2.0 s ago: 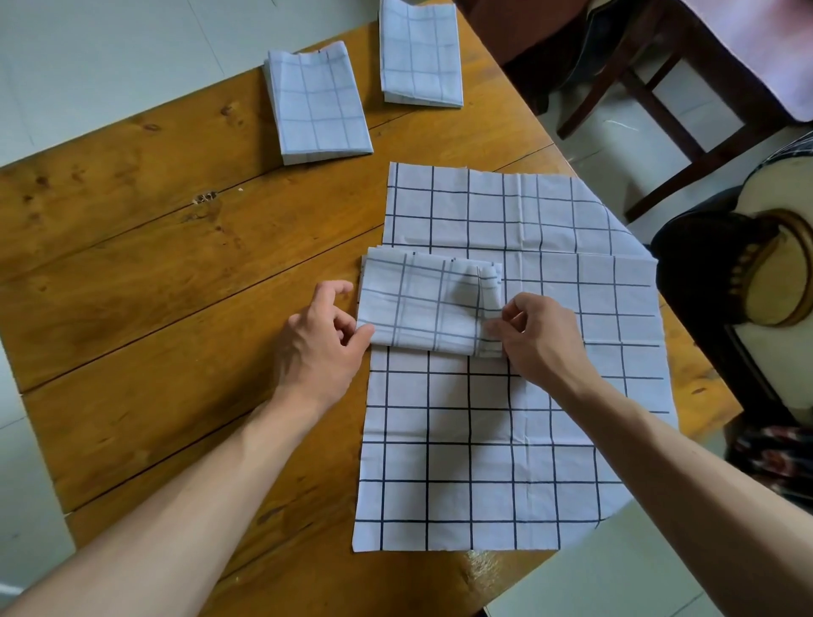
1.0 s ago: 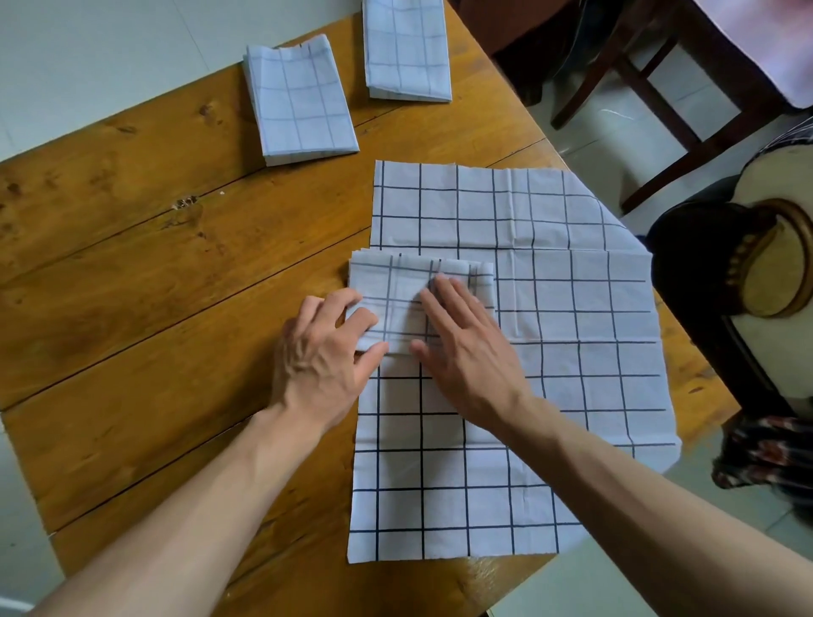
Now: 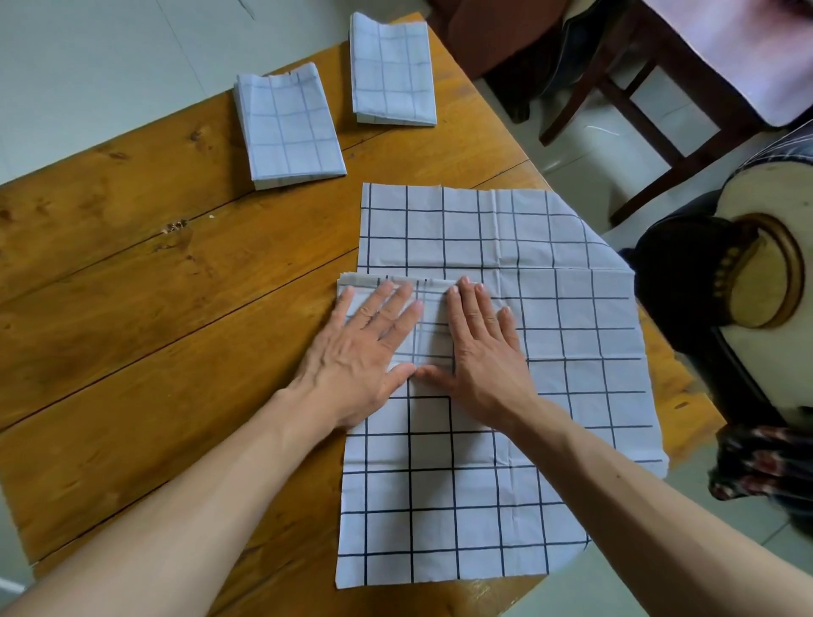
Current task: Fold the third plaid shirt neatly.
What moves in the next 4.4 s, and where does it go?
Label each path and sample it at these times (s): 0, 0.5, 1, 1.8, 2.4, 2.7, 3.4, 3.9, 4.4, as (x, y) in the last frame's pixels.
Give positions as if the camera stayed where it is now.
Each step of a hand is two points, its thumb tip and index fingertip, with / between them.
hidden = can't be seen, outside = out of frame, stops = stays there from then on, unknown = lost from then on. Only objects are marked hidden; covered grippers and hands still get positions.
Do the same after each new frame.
small folded white grid-patterned cloth: (413, 323) (410, 326) (409, 324) (409, 322) (399, 330) (232, 506) hidden hidden hidden
left hand: (418, 359)/(416, 293) (381, 359)/(367, 276) (350, 375)/(366, 308) (348, 364)/(363, 343) (330, 336)/(329, 333) unknown
right hand: (412, 361)/(457, 282) (430, 363)/(458, 284) (465, 368)/(469, 284) (446, 393)/(455, 307) (469, 327)/(469, 323) (507, 440)/(472, 421) unknown

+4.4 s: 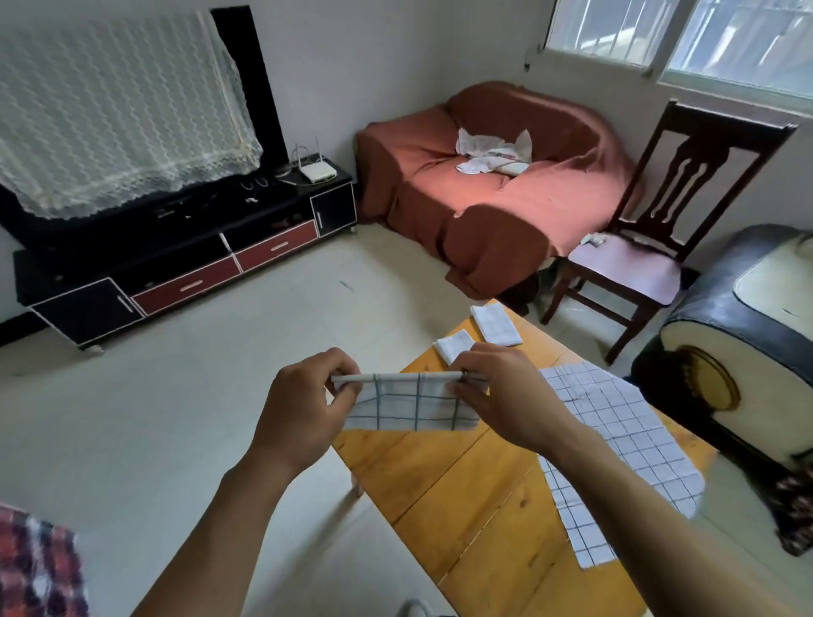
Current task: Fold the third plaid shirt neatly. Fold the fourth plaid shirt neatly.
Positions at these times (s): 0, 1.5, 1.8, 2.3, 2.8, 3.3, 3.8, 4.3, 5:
small folded white grid-patterned cloth: (406, 401) (425, 357) (434, 391) (447, 398) stops
left hand: (360, 382)/(358, 383) (407, 317)/(405, 316) (424, 354)/(422, 353) (441, 327)/(445, 324) (448, 266)/(455, 260) (488, 319)/(505, 310) outside outside unknown
right hand: (452, 380)/(450, 382) (457, 355)/(461, 343) (461, 389)/(466, 382) (470, 363)/(495, 356) (456, 289)/(492, 274) (481, 379)/(539, 364) unknown

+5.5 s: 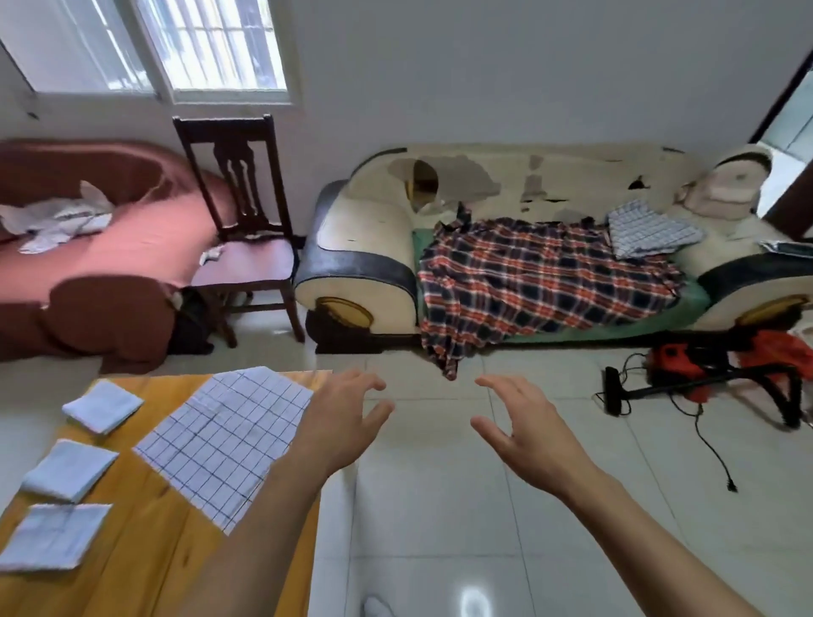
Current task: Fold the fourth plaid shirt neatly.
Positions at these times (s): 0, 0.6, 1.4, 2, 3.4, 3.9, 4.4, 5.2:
white grid-patterned cloth: (229, 441) (229, 441) (229, 441) (229, 441) (254, 424) (247, 418) (237, 427) (238, 431)
left hand: (391, 399)/(386, 386) (242, 345)/(233, 343) (243, 495)/(233, 497) (278, 549)/(265, 527) (257, 480)/(259, 479) (215, 450)/(214, 455) (170, 452)/(174, 452) (177, 460)/(159, 453)
right hand: (472, 415)/(476, 375) (341, 340)/(335, 320) (299, 432)/(288, 425) (338, 459)/(308, 448) (308, 396)/(308, 399) (279, 377)/(284, 376) (241, 371)/(242, 374) (238, 384)/(230, 379)

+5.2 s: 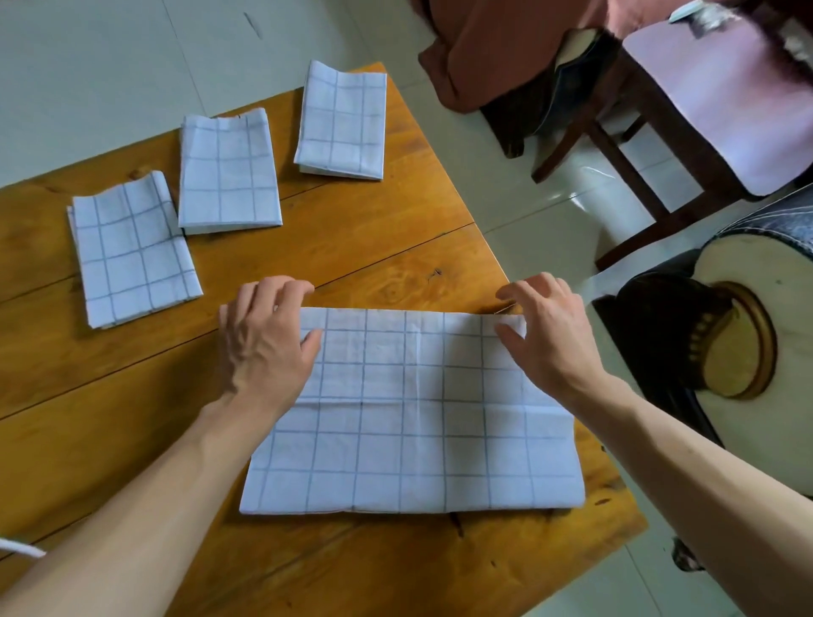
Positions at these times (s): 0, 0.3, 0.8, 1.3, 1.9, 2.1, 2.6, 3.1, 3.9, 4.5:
left hand: (314, 336)/(307, 299) (326, 367)/(323, 343) (323, 491)/(314, 452) (325, 517)/(313, 475) (367, 502)/(360, 458) (373, 502)/(366, 454) (367, 494)/(352, 430) (354, 497)/(347, 434) (303, 500)/(302, 442) (240, 521)/(260, 476)
right hand: (504, 329)/(503, 304) (496, 367)/(493, 345) (415, 483)/(422, 417) (404, 502)/(418, 423) (396, 490)/(400, 425) (405, 472)/(405, 426) (446, 486)/(454, 426) (575, 495)/(561, 441) (400, 500)/(401, 440) (361, 513)/(363, 445)

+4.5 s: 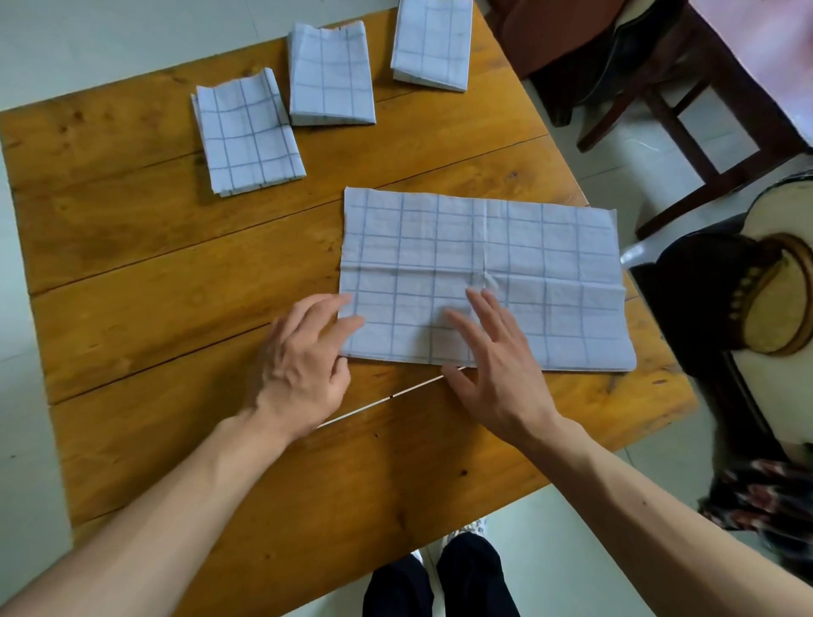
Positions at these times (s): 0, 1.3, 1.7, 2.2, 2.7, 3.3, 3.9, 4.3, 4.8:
white grid-patterned cloth: (484, 280) (481, 269) (485, 265) (494, 289) (443, 308) (458, 319) (472, 284) (470, 252) (472, 255)
left hand: (335, 363)/(355, 324) (362, 347)/(367, 345) (417, 375)/(410, 324) (387, 336)/(410, 325) (365, 408)/(396, 394) (368, 433)/(398, 397) (409, 299)/(409, 279) (428, 212)/(394, 170) (406, 271)/(400, 239)
right hand: (443, 362)/(447, 305) (437, 366)/(441, 306) (457, 343)/(448, 332) (512, 378)/(512, 335) (503, 336)/(499, 296) (523, 361)/(520, 332) (534, 340)/(543, 309) (552, 297)/(552, 302) (551, 287)/(552, 295)

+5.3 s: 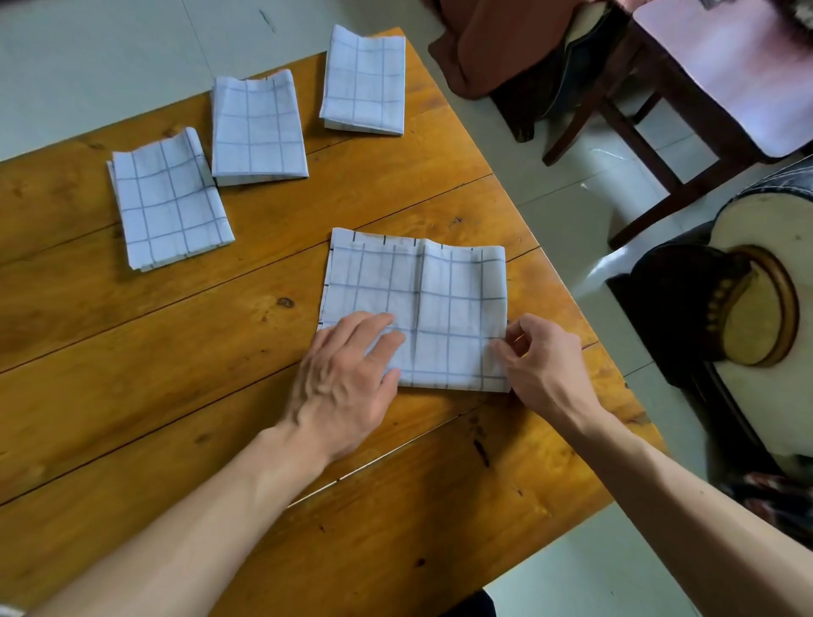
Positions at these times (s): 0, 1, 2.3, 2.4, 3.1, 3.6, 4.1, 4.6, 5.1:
white grid-patterned cloth: (414, 310) (415, 308) (415, 307) (413, 305) (452, 339) (435, 385) (423, 394) (429, 366) (429, 350)
left hand: (393, 374)/(393, 340) (358, 360)/(352, 301) (344, 367)/(369, 340) (340, 358)/(361, 343) (430, 468)/(417, 370) (336, 418)/(357, 416) (341, 451)/(366, 395) (361, 404)/(362, 394) (368, 361)/(352, 370)
right hand: (496, 334)/(503, 342) (452, 357)/(481, 295) (434, 393)/(457, 301) (435, 393)/(456, 301) (467, 385)/(466, 368) (485, 414)/(482, 393) (492, 431)/(494, 400) (503, 412)/(501, 395) (505, 380)/(503, 383)

